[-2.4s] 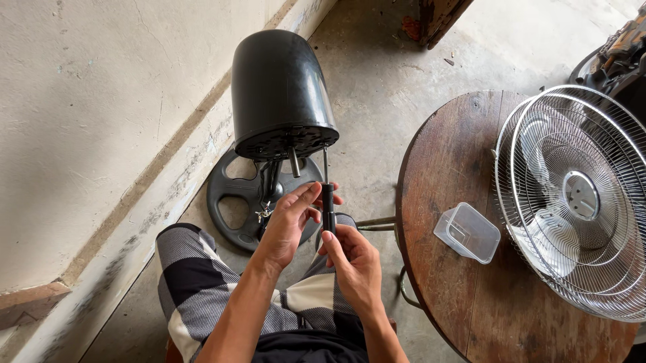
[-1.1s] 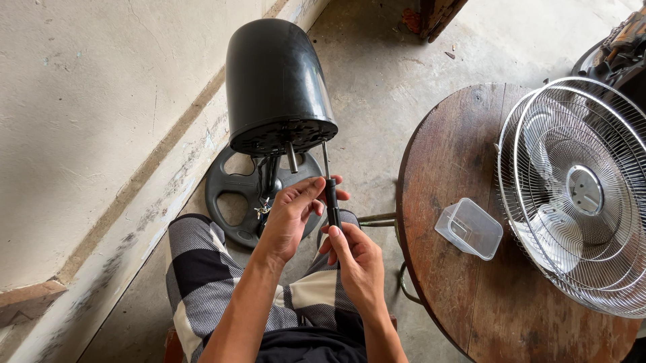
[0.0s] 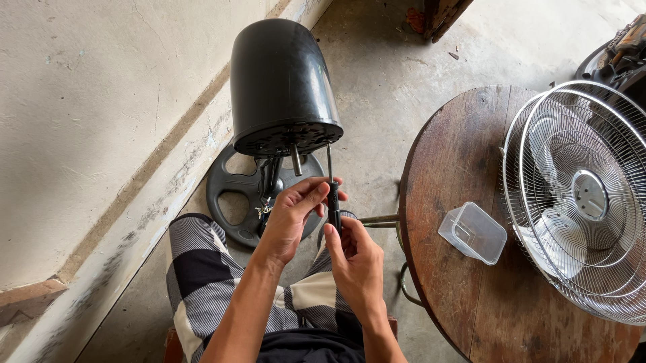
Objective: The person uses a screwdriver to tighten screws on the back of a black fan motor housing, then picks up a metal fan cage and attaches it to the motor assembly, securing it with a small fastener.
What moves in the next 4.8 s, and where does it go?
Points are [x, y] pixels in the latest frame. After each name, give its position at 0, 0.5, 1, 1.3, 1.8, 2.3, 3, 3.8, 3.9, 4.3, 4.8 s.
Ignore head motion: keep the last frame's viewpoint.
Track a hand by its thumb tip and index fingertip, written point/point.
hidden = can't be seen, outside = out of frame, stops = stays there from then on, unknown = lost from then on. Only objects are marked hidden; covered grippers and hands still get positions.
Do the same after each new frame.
right hand: [326, 229]/[330, 221] [326, 234]/[339, 213] [329, 231]/[339, 213] [323, 236]/[340, 216] stops

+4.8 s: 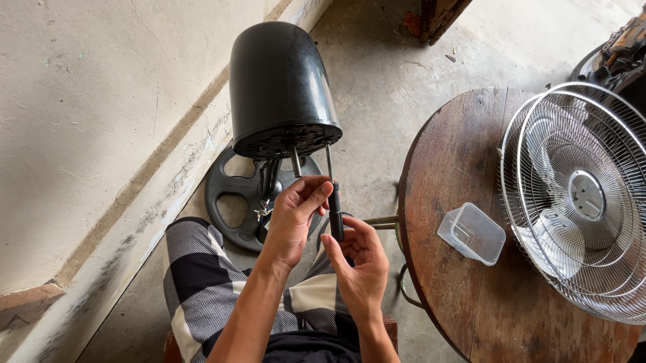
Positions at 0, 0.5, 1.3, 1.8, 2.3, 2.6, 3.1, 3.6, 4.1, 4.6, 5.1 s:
left hand: [327, 188]/[332, 183] [324, 189]/[339, 183] [326, 187]/[334, 181] [328, 186]/[338, 181] [329, 187]/[335, 184] [325, 187]/[335, 183] [327, 189]/[336, 183] [319, 184]/[331, 181] [299, 174]/[329, 182] [293, 174]/[329, 183] [312, 182]/[328, 182]
right hand: [326, 239]/[341, 218] [334, 236]/[340, 217] [333, 234]/[342, 219] [339, 233]/[341, 217] [330, 235]/[341, 217] [334, 234]/[342, 217] [336, 234]/[341, 217] [338, 233]/[339, 218] [340, 233]/[338, 218] [335, 235]/[331, 221] [335, 234]/[328, 223]

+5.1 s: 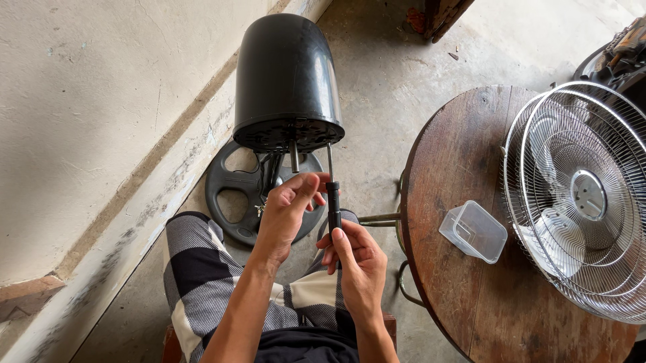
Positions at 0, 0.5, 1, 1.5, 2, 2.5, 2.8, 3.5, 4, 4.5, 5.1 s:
left hand: [316, 178]/[332, 179] [330, 189]/[335, 182] [332, 190]/[334, 181] [329, 186]/[334, 180] stops

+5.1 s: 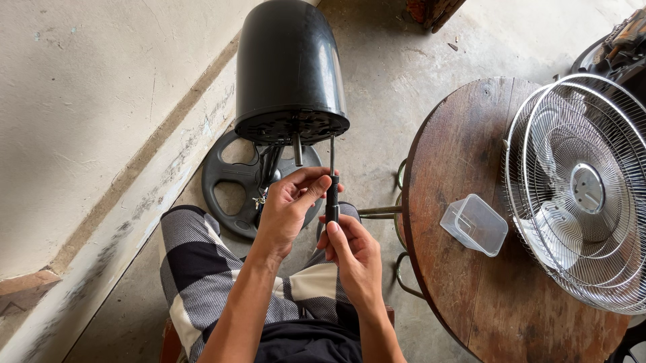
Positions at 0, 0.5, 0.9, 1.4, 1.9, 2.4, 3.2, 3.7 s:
black-handled screwdriver: [332, 185] [333, 185] [332, 184] [337, 184] [340, 180] stops
left hand: [329, 181]/[335, 175] [329, 180]/[335, 174] [329, 183]/[331, 175] [310, 179]/[308, 172] [319, 142]/[319, 106] [317, 143]/[338, 91] [312, 140]/[337, 100] [312, 141]/[336, 99]
right hand: [331, 226]/[320, 218] [325, 229]/[322, 223] [328, 228]/[319, 223] [335, 224]/[330, 218] [336, 201]/[337, 191] [342, 188]/[338, 180] [351, 186]/[328, 187] [353, 184]/[327, 190]

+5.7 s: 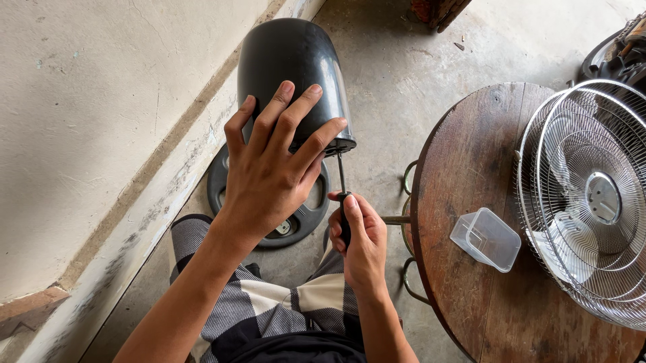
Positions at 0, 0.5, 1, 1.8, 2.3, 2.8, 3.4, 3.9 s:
left hand: [322, 155]/[342, 122] [323, 156]/[342, 123] [327, 178]/[295, 127] [322, 180]/[282, 131] [321, 178]/[282, 129] [330, 171]/[328, 127] [327, 175]/[319, 146] [313, 198]/[306, 200]
right hand: [352, 199]/[330, 197] [352, 197]/[322, 199] [342, 203]/[344, 196] [353, 194]/[339, 187] [357, 192]/[333, 187] [348, 197]/[346, 185] stops

